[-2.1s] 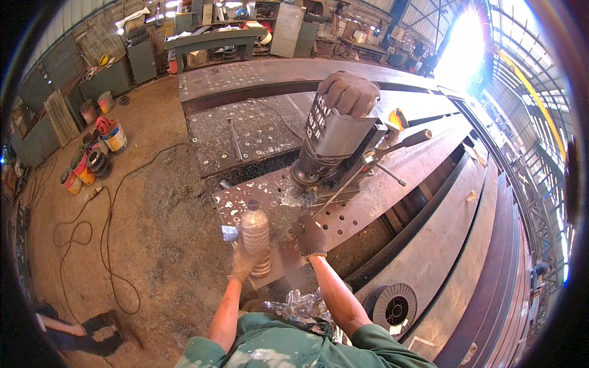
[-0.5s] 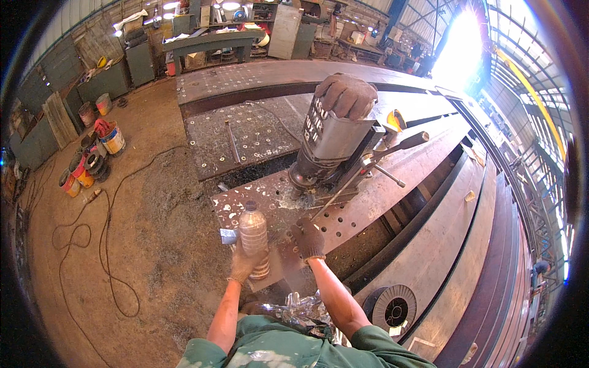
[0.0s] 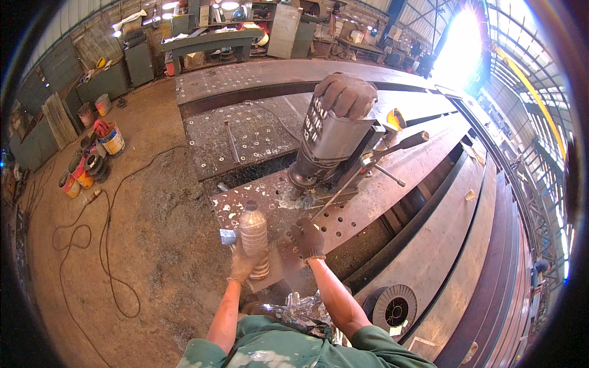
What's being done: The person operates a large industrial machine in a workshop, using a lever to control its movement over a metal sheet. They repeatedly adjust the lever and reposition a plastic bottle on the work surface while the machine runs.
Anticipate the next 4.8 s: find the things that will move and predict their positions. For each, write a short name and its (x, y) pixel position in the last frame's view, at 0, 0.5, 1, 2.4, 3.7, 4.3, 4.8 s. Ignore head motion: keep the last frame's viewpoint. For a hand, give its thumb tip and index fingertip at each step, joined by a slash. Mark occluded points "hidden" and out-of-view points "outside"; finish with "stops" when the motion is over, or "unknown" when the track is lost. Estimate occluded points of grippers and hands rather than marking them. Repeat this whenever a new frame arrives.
clear plastic bottle: (254, 238) (254, 239) (254, 238) (256, 237) (273, 261) stops
left hand: (265, 252)/(247, 235) (265, 251)/(246, 236) (265, 252)/(245, 234) (265, 249)/(246, 235) (277, 250)/(275, 256) stops

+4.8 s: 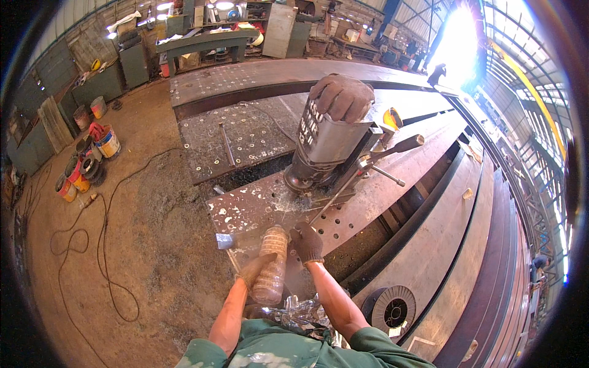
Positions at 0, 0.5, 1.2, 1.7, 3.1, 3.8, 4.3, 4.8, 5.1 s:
clear plastic bottle: (271, 264) (271, 264) (271, 264) (271, 264) (271, 263) (263, 265) (207, 194) (204, 140) (205, 143)
three-spoke drill feed handle: (365, 162) (365, 163) (366, 162) (366, 163) (367, 163) (367, 165) (357, 163) (375, 184) (367, 185)
left hand: (274, 254)/(274, 259) (275, 255)/(274, 258) (275, 253)/(275, 259) (275, 253)/(275, 260) (275, 254)/(275, 258) (267, 258)/(269, 260) (217, 205)/(201, 194) (212, 146)/(197, 140) (211, 150)/(195, 146)
right hand: (293, 231)/(299, 227) (293, 231)/(298, 227) (294, 230)/(300, 226) (294, 231)/(299, 227) (295, 232)/(301, 228) (295, 235)/(299, 234) (392, 138)/(388, 137) (433, 178)/(440, 186) (391, 189)/(393, 188)

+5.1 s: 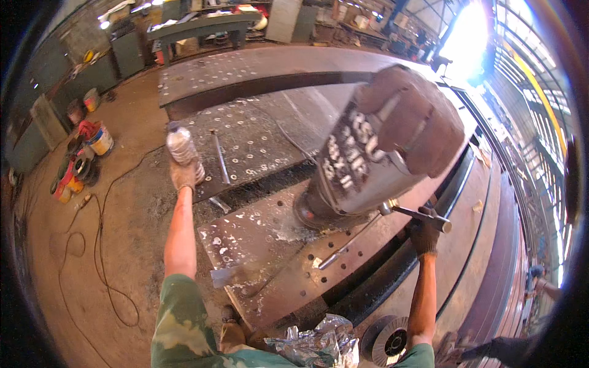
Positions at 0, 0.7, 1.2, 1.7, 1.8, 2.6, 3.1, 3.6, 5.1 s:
three-spoke drill feed handle: (388, 207) (373, 198) (369, 196) (370, 195) (369, 196) (360, 191) (362, 193) (360, 194) (363, 200)
flat brush with blue handle: (230, 275) (228, 270) (205, 272) (194, 260) (187, 256) (199, 267) (286, 280) (285, 269) (331, 249)
left hand: (196, 158)/(177, 153) (222, 263)/(216, 255) (204, 272)/(198, 264) (186, 276)/(182, 273) (183, 277)/(177, 272) (190, 282)/(184, 282) (280, 287)/(275, 283) (297, 285)/(295, 277) (337, 259)/(334, 252)
right hand: (417, 214)/(419, 213) (381, 204)/(405, 194) (378, 204)/(401, 194) (378, 204)/(401, 194) (380, 204)/(402, 194) (386, 200)/(389, 204) (387, 200)/(390, 204) (385, 202)/(389, 205) (372, 212)/(400, 200)

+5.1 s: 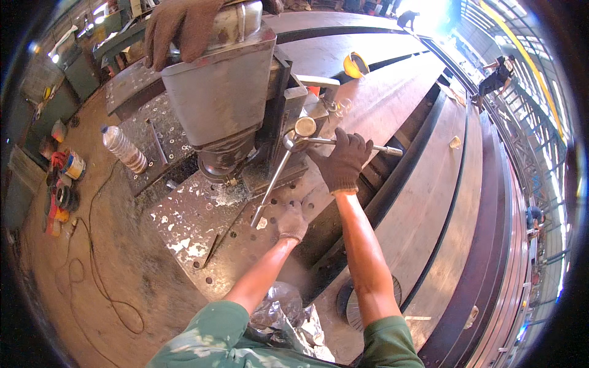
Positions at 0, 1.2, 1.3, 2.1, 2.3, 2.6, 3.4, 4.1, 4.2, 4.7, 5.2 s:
three-spoke drill feed handle: (295, 140) (297, 141) (297, 141) (305, 137) (306, 137) (306, 137) (312, 136) (319, 136) (320, 135) (326, 132) (321, 132)
flat brush with blue handle: (294, 204) (311, 200) stops
thin metal rod: (219, 241) (219, 241) (219, 241) (223, 238) (221, 228) (228, 220) (189, 220) (159, 219) (148, 244) hidden hidden
left hand: (302, 213)/(297, 206) (273, 244)/(265, 232) (260, 248)/(252, 238) (222, 249)/(218, 246) (217, 256)/(213, 251) (229, 247)/(226, 240) (184, 255)/(181, 255) (172, 234)/(169, 234) (165, 247)/(161, 248) (232, 262)/(228, 259) (230, 268)/(225, 264)
right hand: (310, 151)/(339, 130) (322, 152)/(337, 134) (322, 151)/(337, 134) (327, 143)/(344, 143) (320, 146)/(336, 150) (310, 151)/(318, 163) (314, 150)/(322, 164) (318, 148)/(328, 164) (318, 148)/(328, 164) (322, 147)/(333, 163) (321, 145)/(332, 161)

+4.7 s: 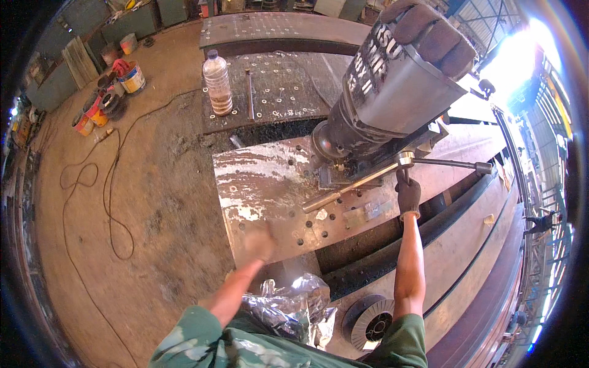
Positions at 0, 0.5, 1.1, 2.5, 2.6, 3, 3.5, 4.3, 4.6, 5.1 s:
three-spoke drill feed handle: (405, 160) (401, 157) (405, 160) (411, 163) (412, 163) (407, 162) (401, 159) (392, 162) (390, 151) (381, 169)
left hand: (264, 235)/(260, 231) (260, 240)/(256, 235) (267, 228)/(263, 221) (254, 220)/(250, 212) (231, 208)/(225, 204) (251, 225)/(243, 226) (382, 36)/(371, 14) (462, 72)/(436, 54) (427, 76)/(398, 33) (433, 42)/(427, 31)
right hand: (397, 170)/(398, 188) (397, 169)/(397, 186) (399, 170)/(397, 186) (403, 172)/(402, 189) (404, 172)/(402, 189) (401, 175)/(400, 186) (434, 181)/(441, 185) (448, 181)/(452, 189) (445, 148)/(450, 157) (448, 199)/(451, 212)

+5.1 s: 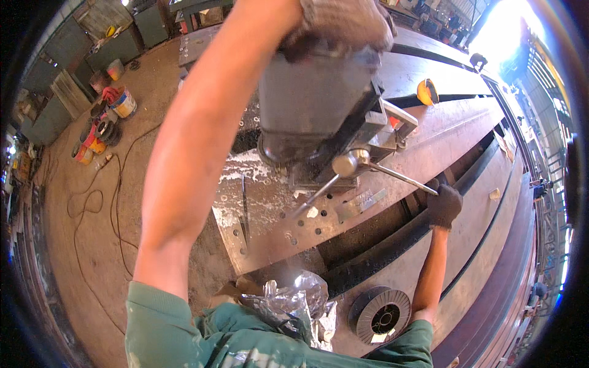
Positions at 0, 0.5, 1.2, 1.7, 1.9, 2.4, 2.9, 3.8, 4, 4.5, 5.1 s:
three-spoke drill feed handle: (358, 159) (354, 155) (351, 134) (364, 131) (356, 128) (358, 132) (360, 128) (361, 132) (360, 135) (359, 138) (359, 140)
left hand: (369, 21)/(365, 10) (303, 24)/(296, 15) (346, 18)/(303, 19) (337, 30)/outside (315, 65)/(298, 27) (315, 86)/(299, 47) (303, 89)/(287, 50) (309, 83)/(294, 43) (313, 70)/(298, 31) (335, 55)/(321, 15) (327, 51)/(314, 13)
right hand: (432, 179)/(438, 192) (426, 165)/(433, 176) (475, 140)/(479, 142) (343, 185)/(345, 192) (371, 166)/(379, 173) (391, 163)/(402, 167) (398, 157)/(408, 160) (400, 161)/(409, 164) (407, 158)/(416, 164) (422, 148)/(433, 151) (424, 147)/(437, 156)

